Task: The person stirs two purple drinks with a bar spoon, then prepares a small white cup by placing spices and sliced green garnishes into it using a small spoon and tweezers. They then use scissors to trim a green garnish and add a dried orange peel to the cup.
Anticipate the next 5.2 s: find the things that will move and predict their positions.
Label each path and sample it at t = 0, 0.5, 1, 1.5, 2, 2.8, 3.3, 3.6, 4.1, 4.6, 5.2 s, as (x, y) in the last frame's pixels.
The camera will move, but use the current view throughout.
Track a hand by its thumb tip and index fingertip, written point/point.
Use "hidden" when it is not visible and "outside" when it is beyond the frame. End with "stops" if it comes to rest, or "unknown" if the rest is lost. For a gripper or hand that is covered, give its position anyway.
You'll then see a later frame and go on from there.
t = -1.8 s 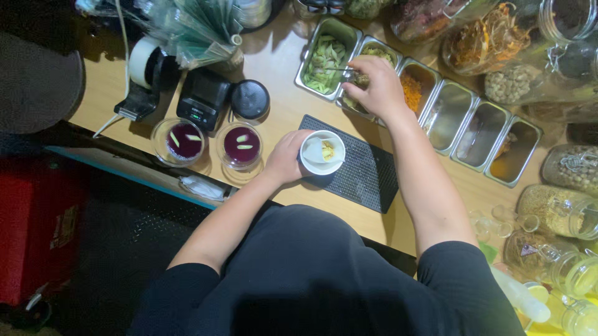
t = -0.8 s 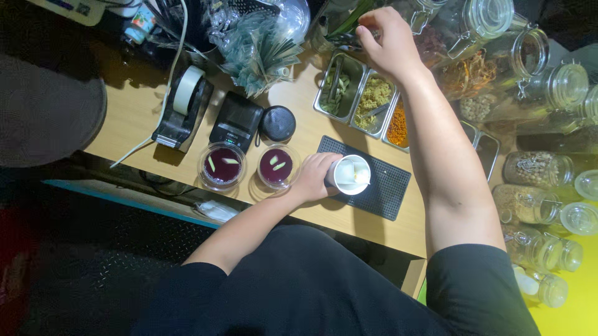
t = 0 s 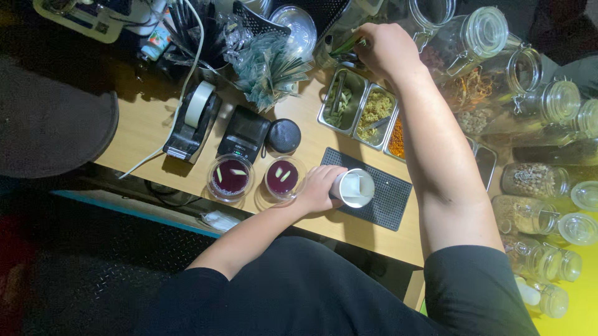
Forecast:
long green leaf: (346, 45) (354, 40) (354, 42) (350, 46) (462, 103) (387, 198) (396, 227) (394, 224) (400, 264) (388, 238) (385, 236)
left hand: (342, 203)/(345, 171) (342, 203)/(347, 171) (342, 202)/(347, 170) (344, 204)/(346, 169) (342, 237)/(336, 185) (369, 209)/(374, 195) (378, 233)/(386, 226) (377, 232)/(385, 224) (385, 257)/(393, 251) (378, 246)/(382, 239) (374, 244)/(376, 240)
right hand: (357, 48)/(358, 36) (366, 54)/(370, 39) (366, 53)/(367, 36) (363, 48)/(360, 34) (502, 114)/(510, 107) (410, 201)/(415, 185) (399, 238)/(408, 224) (396, 235)/(403, 224) (393, 261)/(404, 255) (382, 248)/(389, 244) (388, 247)/(394, 243)

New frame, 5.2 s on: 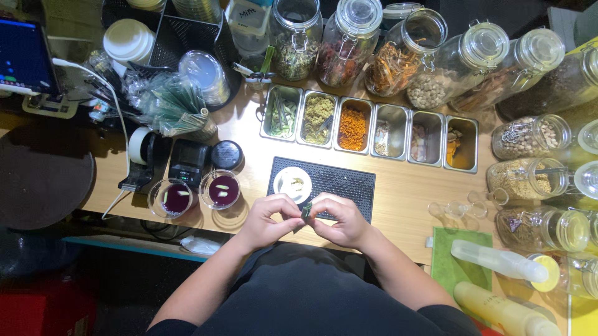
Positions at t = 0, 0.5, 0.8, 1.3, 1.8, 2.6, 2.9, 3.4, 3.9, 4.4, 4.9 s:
long green leaf: (306, 212) (307, 215) (310, 206) (307, 207) (314, 203) (276, 182) (242, 208) (234, 193) (272, 199) (286, 198) (287, 199)
black scissors: (258, 76) (258, 76) (258, 76) (258, 76) (258, 76) (258, 76) (253, 82) (272, 69) (321, 229) (306, 222) (303, 209)
left hand: (301, 223)/(300, 219) (304, 222)/(301, 221) (304, 205)/(302, 183) (305, 192)/(303, 181) (312, 197)/(310, 189) (247, 188)/(242, 183) (214, 228)/(210, 225) (212, 213)/(209, 215) (249, 209)/(259, 196) (267, 213)/(272, 202) (271, 217)/(275, 209)
right hand: (310, 222)/(311, 216) (314, 220)/(315, 218) (316, 207)/(320, 203) (312, 202)/(318, 199) (318, 194)/(319, 191) (314, 139)/(312, 132) (267, 92)/(261, 75) (271, 79)/(278, 71) (338, 240)/(329, 246) (301, 236)/(297, 226) (301, 220)/(299, 220)

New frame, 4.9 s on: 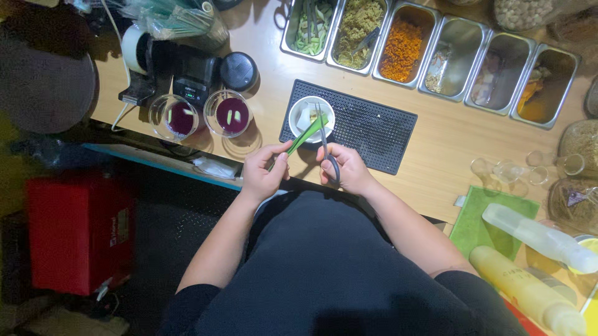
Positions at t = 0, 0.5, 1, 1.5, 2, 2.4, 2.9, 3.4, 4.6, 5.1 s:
long green leaf: (306, 134) (303, 137) (296, 137) (305, 146) (302, 141) (285, 125) (265, 137) (216, 88) (223, 105) (202, 118)
black scissors: (326, 147) (323, 149) (318, 150) (316, 153) (315, 149) (320, 157) outside outside outside outside
left hand: (284, 155)/(290, 145) (281, 154)/(287, 146) (274, 153)/(283, 144) (286, 158)/(294, 151) (283, 154)/(291, 148) (270, 142)/(276, 131) (247, 153)/(254, 140) (208, 105)/(218, 89) (209, 117)/(222, 102) (185, 130)/(199, 116)
right hand: (321, 161)/(319, 159) (319, 164)/(317, 163) (316, 165)/(317, 167) (315, 171)/(310, 162) (314, 169)/(312, 165) (327, 181)/(337, 164) outside (267, 38)/(287, 28) outside outside

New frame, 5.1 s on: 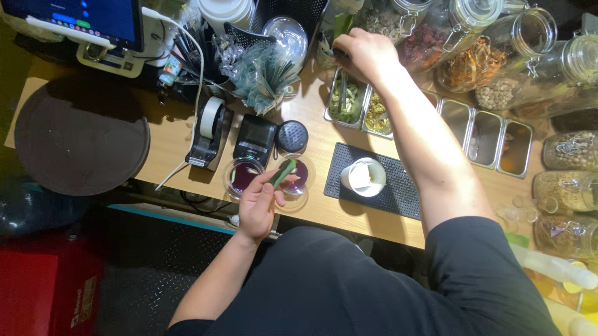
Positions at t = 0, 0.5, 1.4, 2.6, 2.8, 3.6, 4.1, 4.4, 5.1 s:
long green leaf: (283, 174) (294, 175) (366, 190) (351, 179) (360, 190) (363, 187) (358, 182) (366, 171) (390, 152)
gray and orange scissors: hidden (352, 45) (386, 220) (372, 208) (375, 205) (375, 200) (377, 213) (413, 196) (409, 146)
left hand: (267, 185)/(280, 172) (281, 189)/(292, 176) (356, 201)/(361, 188) (345, 188)/(345, 184) (354, 193)/(353, 190) (363, 194)/(363, 183) (353, 189)/(348, 184) (357, 176)/(357, 171) (380, 155)/(383, 149)
right hand: (339, 61)/(337, 46) (348, 50)/(358, 40) (377, 242)/(367, 216) (369, 225)/(354, 217) (371, 222)/(355, 211) (373, 216)/(357, 209) (374, 231)/(361, 216) (397, 214)/(400, 213) (406, 160)/(416, 154)

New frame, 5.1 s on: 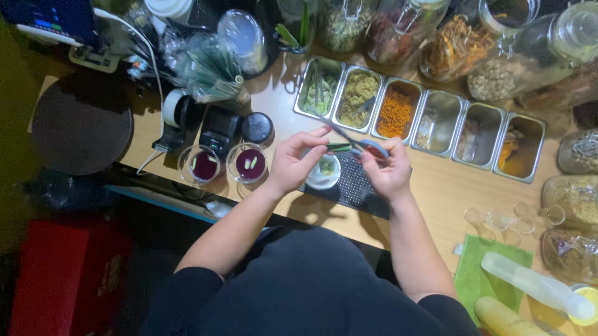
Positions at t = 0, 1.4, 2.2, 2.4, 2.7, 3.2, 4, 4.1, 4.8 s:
gray and orange scissors: (357, 142) (301, 47) (301, 47) (301, 47) (301, 47) (301, 47) (301, 47) (301, 47) hidden
bunch of dried peel strips: hidden hidden hidden hidden (489, 8) outside outside outside (281, 170)
left hand: (320, 151)/(323, 145) (303, 101)/(317, 87) (290, 199)/(294, 194) (292, 197)/(296, 194) (292, 198)/(296, 195) (292, 196)/(296, 194) (290, 197)/(296, 195) (296, 196)/(305, 193) (275, 151)/(301, 154)
right hand: (362, 157)/(373, 151) (505, 5)/outside (473, 41)/(474, 39) (478, 38)/(478, 35) (498, 15)/(495, 7) outside outside outside (299, 195)/(281, 188)

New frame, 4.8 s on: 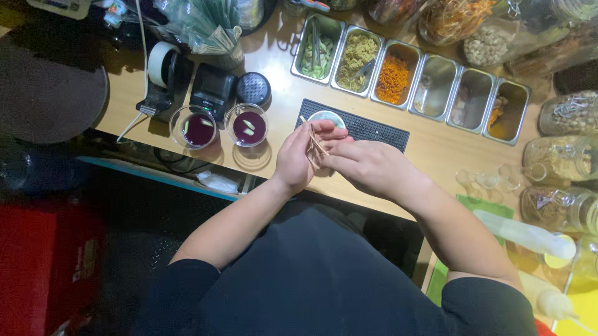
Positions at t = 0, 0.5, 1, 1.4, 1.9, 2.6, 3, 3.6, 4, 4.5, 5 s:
bunch of dried peel strips: (315, 142) (319, 173) (350, 176) (317, 188) (282, 201) (301, 178) (295, 170) (285, 156) (277, 145) (297, 150) (334, 141)
left hand: (304, 121)/(331, 125) (319, 162)/(337, 162) (342, 183)/(358, 194) (345, 196)/(347, 205) (280, 205)/(278, 220) (298, 168)/(290, 192) (321, 182)/(325, 196) (280, 151)/(304, 153) (259, 133)/(281, 132) (282, 141)/(301, 132) (263, 186)/(284, 180)
right hand: (341, 167)/(324, 159) (329, 182)/(315, 172) (349, 192)/(339, 179) (355, 198)/(338, 184) (292, 183)/(289, 178) (338, 140)/(337, 131) (321, 198)/(316, 176) (306, 162)/(302, 157) (286, 165)/(281, 149) (296, 164)/(297, 154) (338, 151)/(341, 145)

